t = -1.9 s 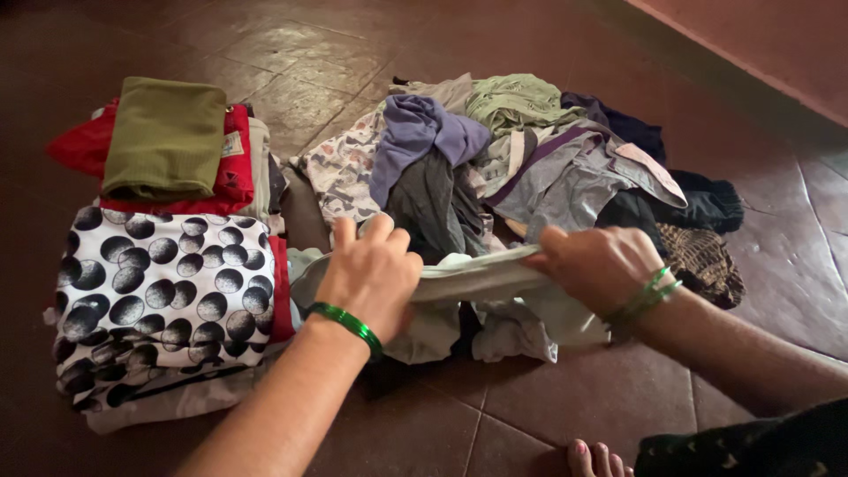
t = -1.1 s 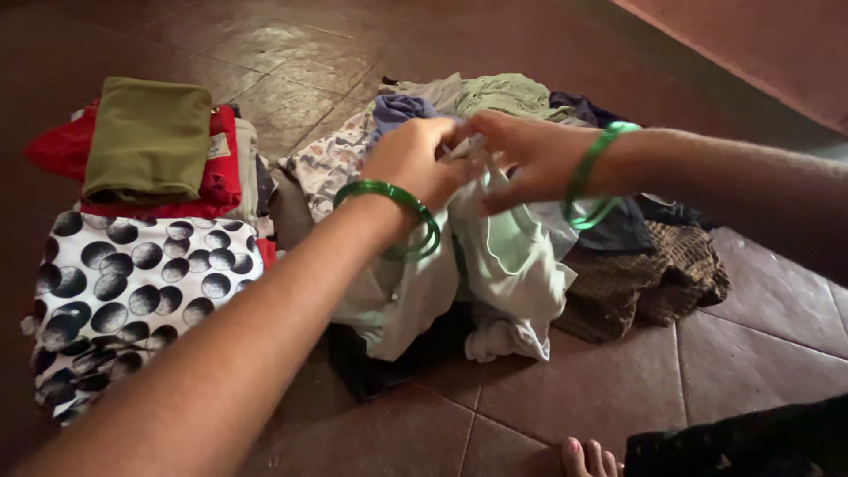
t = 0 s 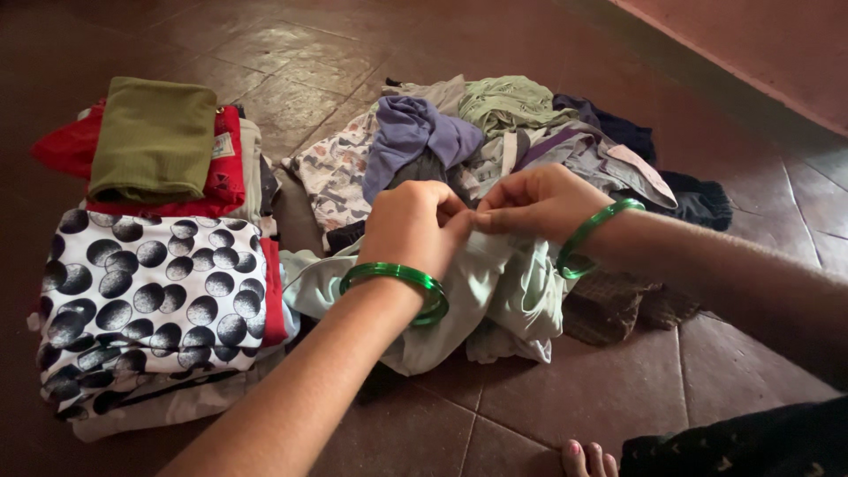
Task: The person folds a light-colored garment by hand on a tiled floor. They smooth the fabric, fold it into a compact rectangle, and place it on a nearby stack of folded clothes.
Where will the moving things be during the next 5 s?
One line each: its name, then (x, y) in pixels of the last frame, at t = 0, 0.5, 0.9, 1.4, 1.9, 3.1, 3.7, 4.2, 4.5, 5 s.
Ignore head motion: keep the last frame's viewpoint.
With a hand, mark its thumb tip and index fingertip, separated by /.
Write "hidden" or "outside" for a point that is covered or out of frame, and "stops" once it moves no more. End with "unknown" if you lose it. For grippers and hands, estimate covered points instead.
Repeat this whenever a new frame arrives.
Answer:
pale mint-green garment: (464, 285) (465, 286) (463, 293) (472, 293) (471, 294) (455, 311) (478, 303) (465, 295) (466, 285) (467, 286)
left hand: (469, 216)/(460, 213) (475, 219)/(459, 219) (466, 202)/(454, 202) (474, 197)/(462, 195) (500, 257)/(469, 236) (493, 276)/(435, 265) (512, 256)/(494, 235) (433, 282)/(440, 275) (439, 250)/(441, 247) (441, 238)/(442, 240)
right hand: (480, 220)/(481, 226) (484, 220)/(489, 226) (480, 231)/(475, 221) (472, 235)/(461, 233) (488, 252)/(487, 249) (463, 291)/(488, 263) (494, 270)/(488, 244) (529, 274)/(507, 263) (529, 253)/(505, 241) (530, 241)/(526, 239)

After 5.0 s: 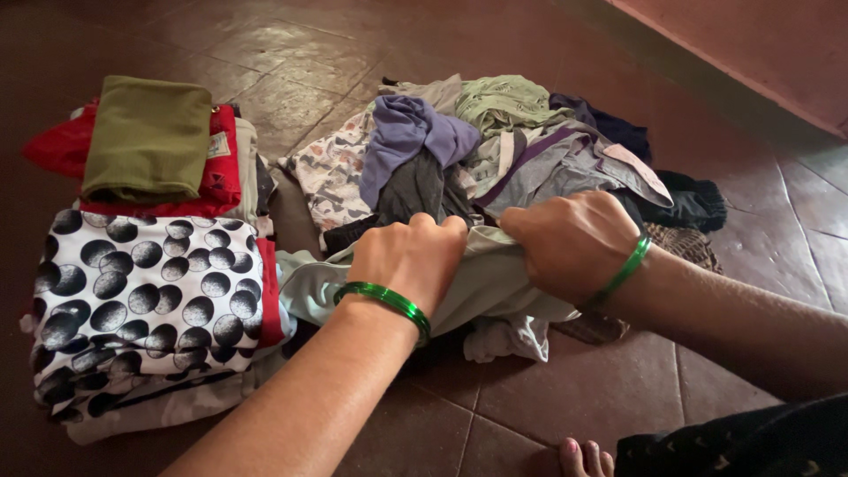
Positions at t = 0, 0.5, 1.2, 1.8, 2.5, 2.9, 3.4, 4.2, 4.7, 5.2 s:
pale mint-green garment: (464, 285) (463, 285) (462, 285) (462, 304) (463, 307) (463, 296) (460, 280) (461, 281) (462, 302) (464, 311)
left hand: (437, 237)/(439, 238) (439, 241)/(438, 242) (439, 244)/(438, 243) (429, 255)/(431, 256) (444, 251)/(450, 247) (423, 260)/(425, 264) (401, 253)/(401, 259) (420, 266)/(419, 261) (478, 248)/(476, 231) (457, 249)/(473, 237)
right hand: (527, 240)/(522, 238) (534, 247)/(515, 239) (533, 248)/(514, 239) (473, 290)/(472, 228) (502, 273)/(488, 241) (527, 230)/(522, 226) (545, 214)/(533, 211) (526, 200)/(530, 195) (491, 251)/(500, 232) (499, 273)/(502, 244)

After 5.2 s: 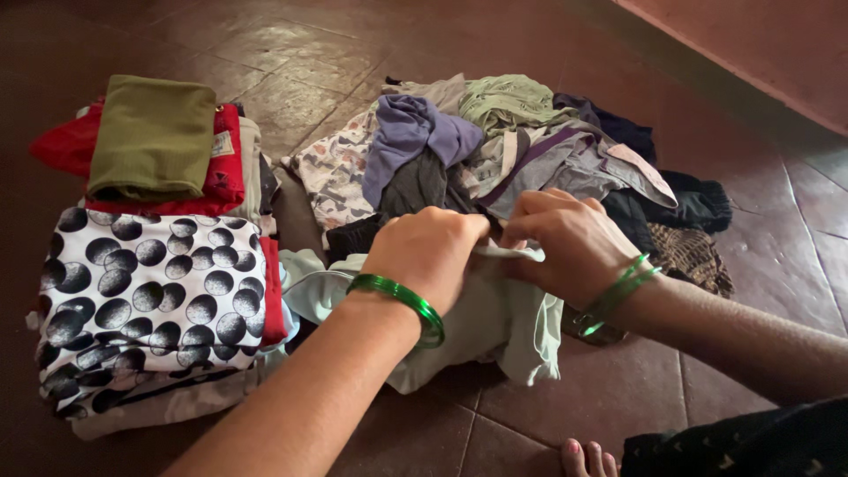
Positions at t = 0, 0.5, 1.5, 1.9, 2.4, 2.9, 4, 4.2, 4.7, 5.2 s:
left hand: (460, 249)/(476, 238) (455, 246)/(471, 241) (451, 271)/(462, 257) (446, 270)/(464, 255) (439, 268)/(460, 255) (439, 269)/(459, 256) (437, 272)/(456, 259) (438, 270)/(457, 259) (436, 271)/(455, 259) (438, 275)/(449, 260)
right hand: (502, 273)/(505, 244) (507, 275)/(503, 248) (493, 258)/(488, 249) (484, 286)/(495, 273) (486, 289)/(495, 277) (494, 298)/(494, 274) (489, 303)/(501, 277) (491, 305)/(500, 278) (485, 307)/(504, 281) (483, 264)/(504, 268)

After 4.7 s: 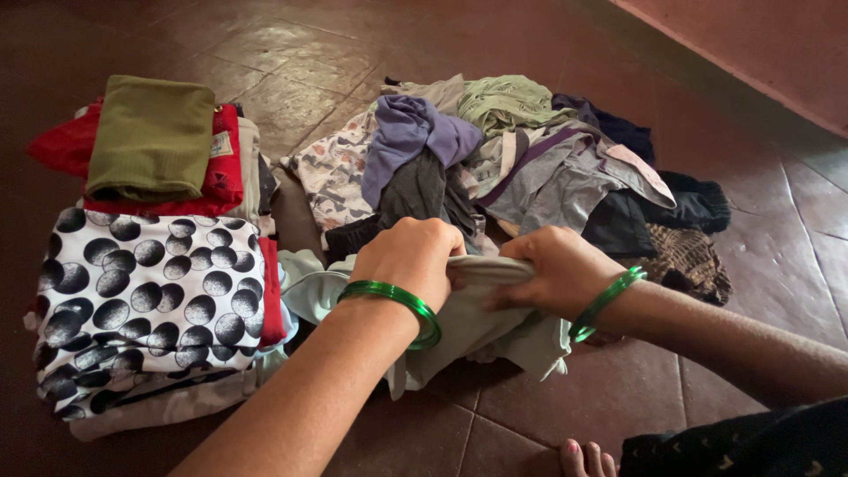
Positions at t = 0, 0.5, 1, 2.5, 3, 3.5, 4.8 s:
pale mint-green garment: (464, 315) (463, 312) (463, 313) (457, 307) (454, 318) (441, 331) (445, 330)
left hand: (436, 272)/(455, 259) (438, 275)/(449, 261) (446, 267)/(451, 263) (447, 248)/(447, 251) (458, 268)/(451, 259) (434, 293)/(429, 282) (430, 283)/(432, 277)
right hand: (485, 308)/(505, 282) (483, 264)/(504, 268) (486, 267)/(496, 259) (494, 255)/(501, 248) (490, 275)/(487, 256) (478, 298)/(469, 279) (476, 297)/(474, 284)

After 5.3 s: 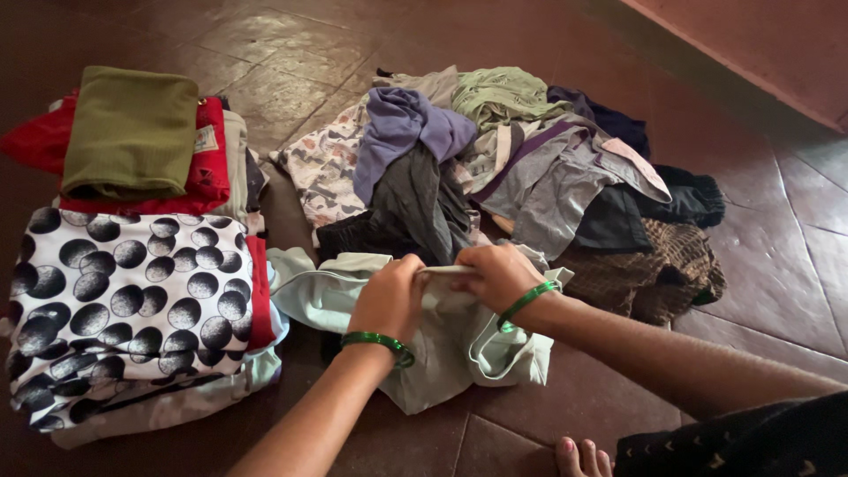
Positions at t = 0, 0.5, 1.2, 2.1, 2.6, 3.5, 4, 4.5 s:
left hand: (424, 271)/(421, 273) (430, 273)/(416, 272) (431, 265)/(421, 267) (403, 273)/(392, 273) (404, 265)/(396, 275) (436, 289)/(424, 280) (435, 296)/(431, 284) (441, 297)/(430, 287)
right hand: (455, 284)/(462, 274) (469, 292)/(473, 277) (450, 292)/(441, 265) (438, 271)/(443, 257) (440, 272)/(447, 265) (446, 306)/(453, 287) (450, 323)/(454, 298) (462, 329)/(466, 306)

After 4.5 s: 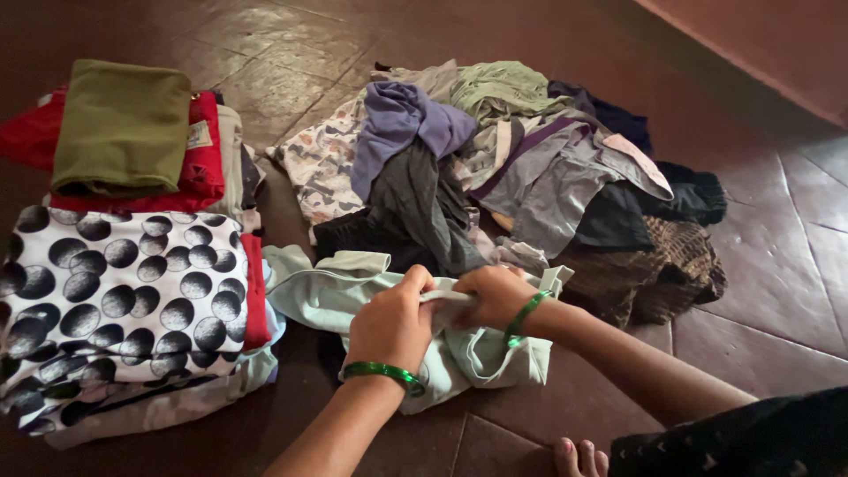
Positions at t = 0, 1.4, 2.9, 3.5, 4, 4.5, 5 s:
left hand: (438, 300)/(427, 290) (436, 301)/(430, 291) (438, 300)/(425, 290) (444, 301)/(431, 290) (427, 314)/(421, 297) (427, 318)/(431, 301) (435, 316)/(435, 300)
right hand: (459, 331)/(463, 308) (456, 332)/(456, 307) (463, 321)/(465, 301) (468, 314)/(468, 297) (480, 309)/(483, 299) (466, 309)/(465, 297) (462, 311)/(462, 299)

